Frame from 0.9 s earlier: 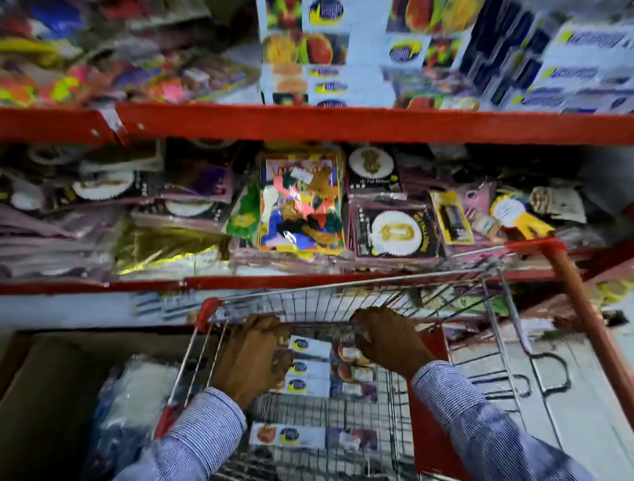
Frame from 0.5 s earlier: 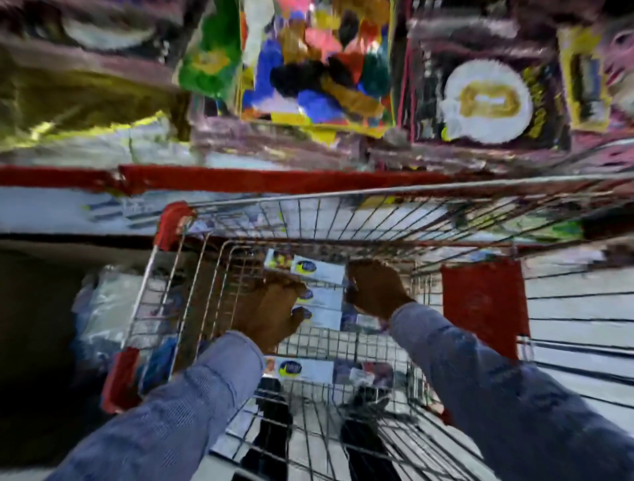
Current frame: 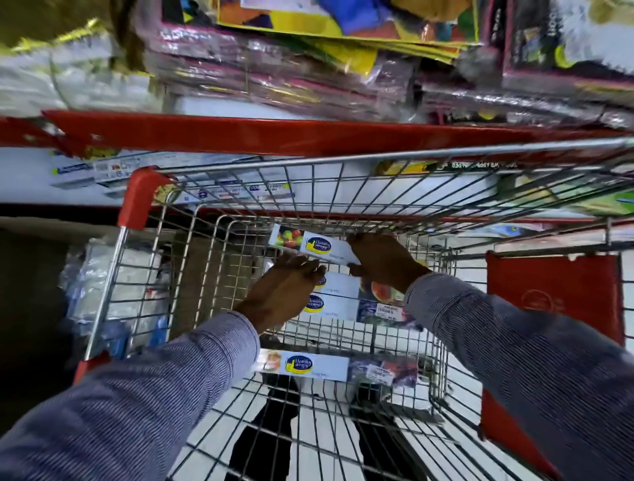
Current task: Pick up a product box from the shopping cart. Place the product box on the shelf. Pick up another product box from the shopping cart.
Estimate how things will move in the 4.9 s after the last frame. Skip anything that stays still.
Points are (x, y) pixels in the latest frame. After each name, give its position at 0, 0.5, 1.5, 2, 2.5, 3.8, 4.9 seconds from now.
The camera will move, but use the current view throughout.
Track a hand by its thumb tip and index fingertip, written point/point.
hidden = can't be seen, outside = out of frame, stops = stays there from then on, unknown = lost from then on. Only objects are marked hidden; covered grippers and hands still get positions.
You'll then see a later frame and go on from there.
light blue cling film box with mixed fruit pictures: (345, 251) (382, 253) hidden hidden hidden hidden hidden
light blue cling film box with watermelon picture: (337, 287) (351, 287) hidden hidden hidden hidden hidden
left hand: (301, 286)/(321, 261) (308, 288)/(314, 274) unknown
right hand: (352, 267)/(353, 235) (382, 266)/(387, 237) unknown

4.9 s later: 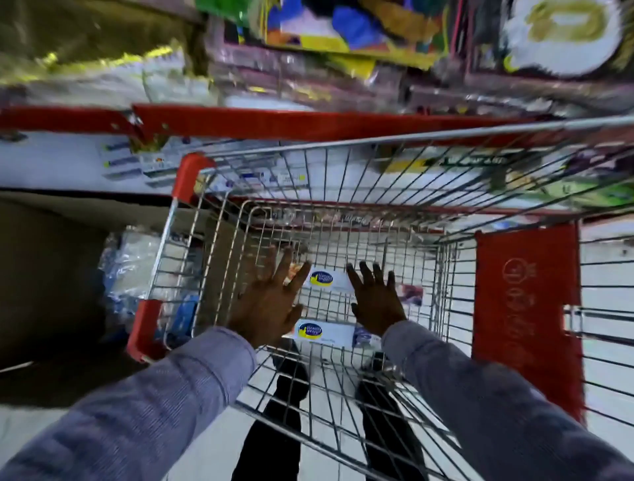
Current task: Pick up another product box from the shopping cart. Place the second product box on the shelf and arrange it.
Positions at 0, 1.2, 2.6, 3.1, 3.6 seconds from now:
light blue cling film box with orange food picture: (352, 285) outside hidden hidden hidden
left hand: (300, 308)/(305, 267) (338, 265)/(414, 5) unknown
right hand: (354, 305)/(351, 264) outside unknown

